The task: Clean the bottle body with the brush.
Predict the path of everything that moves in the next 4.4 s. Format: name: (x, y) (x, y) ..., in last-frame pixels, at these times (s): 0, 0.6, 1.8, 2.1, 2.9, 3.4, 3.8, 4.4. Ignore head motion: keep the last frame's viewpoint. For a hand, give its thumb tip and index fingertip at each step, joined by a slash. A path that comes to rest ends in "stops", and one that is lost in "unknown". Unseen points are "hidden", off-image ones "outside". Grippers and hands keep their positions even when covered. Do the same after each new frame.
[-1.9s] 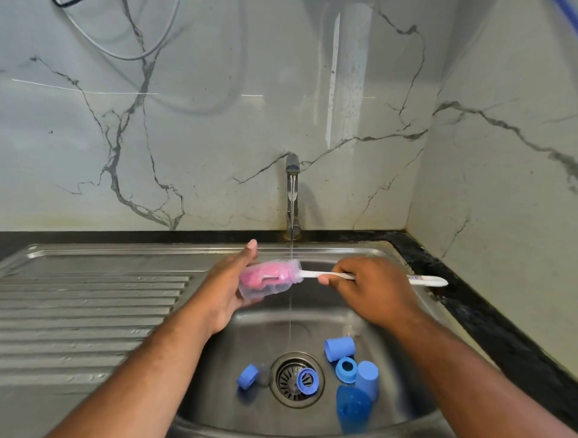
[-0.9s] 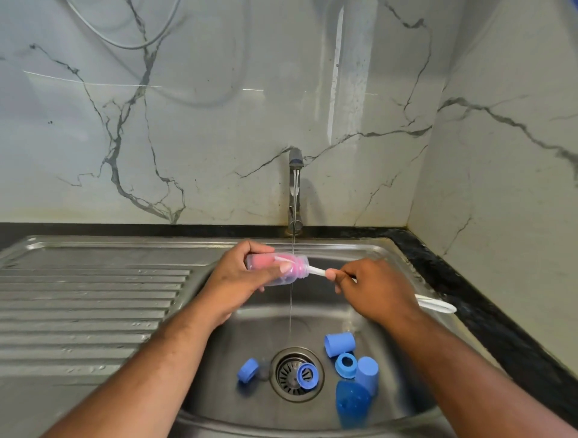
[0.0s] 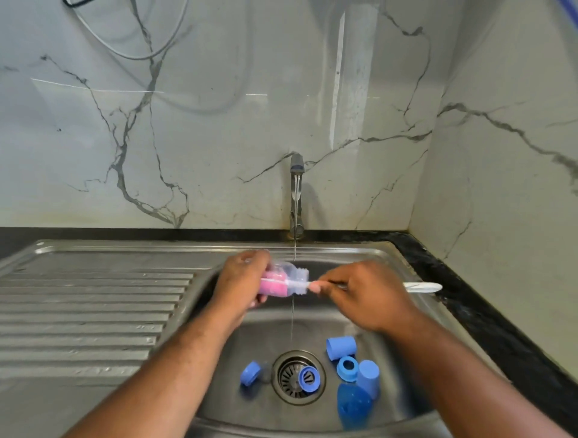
small clear baby bottle: (278, 279) (274, 277) (275, 280) (250, 270) (292, 269) (286, 268) (284, 259) (289, 256)
pink sponge bottle brush with white handle: (338, 286) (340, 275) (341, 283) (363, 277) (373, 300) stops
left hand: (264, 254)/(270, 269) (260, 257)/(270, 273) (264, 255)/(271, 272) (240, 245)/(243, 261) (303, 281)/(279, 236) (291, 262)/(266, 231) (284, 260)/(278, 266) (300, 272)/(285, 255)
right hand: (311, 281)/(315, 283) (317, 277)/(322, 275) (320, 278)/(331, 287) (352, 272)/(367, 293) (358, 292)/(365, 300) stops

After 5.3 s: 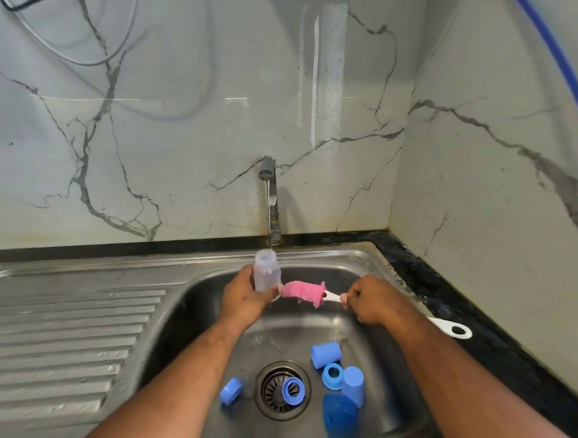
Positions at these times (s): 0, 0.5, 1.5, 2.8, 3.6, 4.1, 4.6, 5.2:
small clear baby bottle: (266, 274) (266, 273) (267, 309) (268, 279) (269, 280) (274, 285) (254, 289) (252, 297)
pink sponge bottle brush with white handle: (357, 303) (363, 299) (362, 302) (360, 303) (358, 302) (356, 300) (359, 292) (367, 297)
left hand: (282, 295)/(267, 277) (280, 291)/(262, 268) (272, 295)/(279, 325) (280, 292)/(264, 274) (281, 292)/(265, 273) (287, 285)/(274, 265) (267, 287)/(241, 263) (268, 293)/(250, 269)
right hand: (340, 296)/(349, 308) (349, 292)/(353, 297) (347, 296)/(353, 300) (345, 296)/(351, 300) (343, 295)/(348, 300) (340, 294)/(346, 299) (343, 284)/(348, 293) (350, 294)/(342, 286)

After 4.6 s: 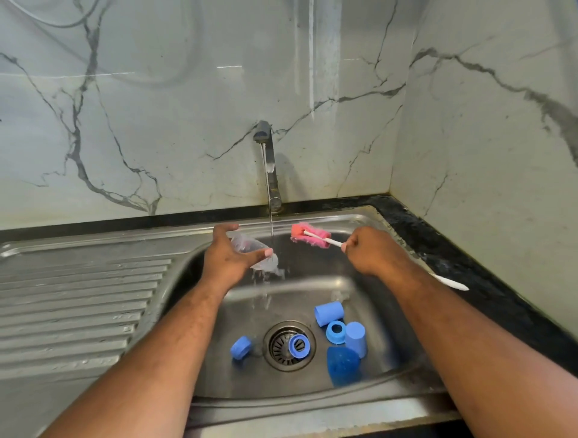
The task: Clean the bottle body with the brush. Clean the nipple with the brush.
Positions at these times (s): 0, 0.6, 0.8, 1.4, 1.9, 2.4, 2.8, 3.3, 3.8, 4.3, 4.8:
small clear baby bottle: (256, 253) (254, 261) (257, 279) (224, 287) outside outside outside outside hidden hidden hidden
pink sponge bottle brush with white handle: (359, 251) (367, 256) (367, 250) (331, 261) (221, 317) (185, 330) (216, 319) (342, 247) (387, 274) (386, 278) (385, 271)
clear silicone bottle nipple: (256, 346) (256, 346) (256, 346) (256, 346) (256, 346) (256, 346) (256, 346) (256, 346) (256, 346) (256, 343) (269, 258)
left hand: (269, 251)/(242, 229) (270, 256)/(252, 235) (273, 285)/(257, 265) (242, 280)/(223, 246) outside outside outside (222, 245)/(218, 228) (266, 330)/(267, 307) (252, 329)/(255, 320) (270, 263)/(268, 254)
right hand: (343, 245)/(348, 252) (350, 253)/(343, 247) (335, 242)/(330, 223) (302, 261)/(282, 228) (193, 317)/(165, 277) (154, 327)/(124, 292) (187, 317)/(155, 278) (305, 245)/(294, 227) (345, 280)/(338, 276) (346, 285)/(333, 281) (336, 268)/(332, 256)

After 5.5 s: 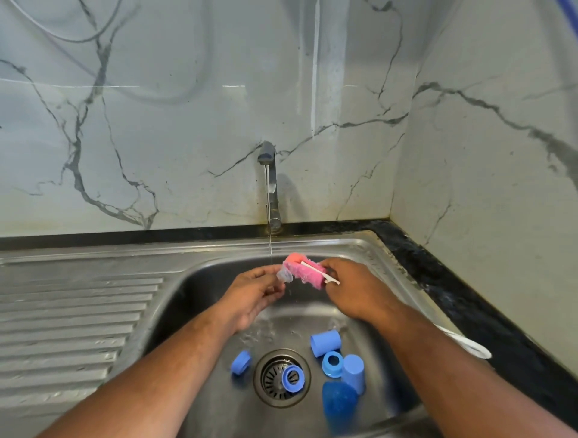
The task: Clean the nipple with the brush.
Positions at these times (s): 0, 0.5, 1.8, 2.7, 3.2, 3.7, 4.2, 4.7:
pink sponge bottle brush with white handle: (361, 295) (357, 285) (342, 274) (355, 288) (354, 280) (367, 280) (346, 280) (349, 268)
clear silicone bottle nipple: (284, 275) (270, 264) (245, 251) (266, 264) (264, 259) (270, 264) stops
left hand: (283, 279)/(285, 271) (268, 260)/(274, 263) (243, 250)/(259, 256) (268, 262)/(279, 266) (267, 258)/(280, 260) (265, 259)/(284, 257) (271, 263)/(283, 258) (270, 265)/(283, 259)
right hand: (324, 280)/(315, 266) (326, 271)/(315, 240) (297, 269)/(273, 218) (283, 259)/(278, 241) (284, 260)/(279, 241) (294, 252)/(281, 236) (279, 260)/(262, 244) (289, 258)/(270, 242)

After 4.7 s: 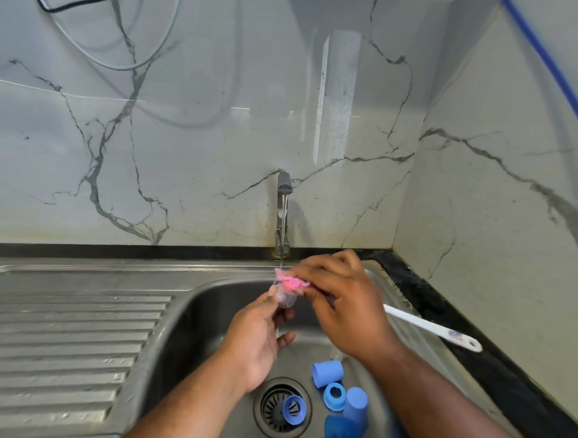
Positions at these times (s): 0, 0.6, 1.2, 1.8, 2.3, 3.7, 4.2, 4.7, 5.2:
pink sponge bottle brush with white handle: (364, 303) (369, 304) (375, 304) (362, 307) (380, 307) (367, 314) (368, 313) (365, 312) (377, 308)
clear silicone bottle nipple: (284, 295) (273, 288) (288, 304) (279, 305) (287, 287) (281, 273) (279, 269) (280, 271) (285, 297)
left hand: (285, 293)/(298, 287) (275, 288)/(288, 284) (288, 296)/(301, 296) (289, 296)/(302, 294) (285, 286)/(296, 291) (273, 279)/(291, 274) (271, 274)/(288, 267) (274, 277)/(292, 274) (280, 281)/(288, 304)
right hand: (306, 288)/(289, 271) (312, 284)/(296, 266) (309, 290)/(291, 276) (300, 299)/(281, 285) (318, 289)/(307, 275) (288, 296)/(289, 284) (292, 292)/(294, 282) (287, 301)/(288, 286) (299, 294)/(292, 276)

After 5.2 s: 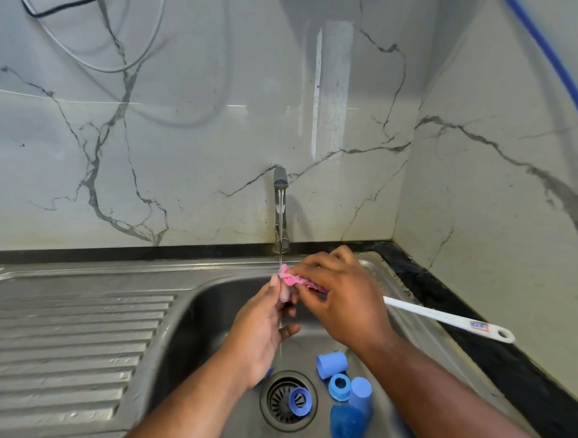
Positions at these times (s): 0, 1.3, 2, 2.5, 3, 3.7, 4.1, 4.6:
pink sponge bottle brush with white handle: (376, 298) (380, 305) (364, 297) (364, 290) (359, 296) (358, 299) (370, 294) (367, 295)
clear silicone bottle nipple: (284, 291) (295, 292) (273, 291) (275, 296) (269, 297) (273, 291) (287, 286) (286, 286)
left hand: (279, 275)/(288, 298) (294, 302)/(294, 295) (284, 288)/(286, 305) (284, 287)/(286, 306) (289, 289)/(291, 303) (281, 285)/(289, 298) (284, 292)/(287, 304) (283, 291)/(289, 304)
right hand: (298, 287)/(291, 270) (308, 286)/(297, 270) (300, 289)/(284, 274) (307, 293)/(282, 281) (305, 292)/(281, 280) (307, 293)/(279, 281) (314, 283)/(293, 269) (310, 284)/(291, 272)

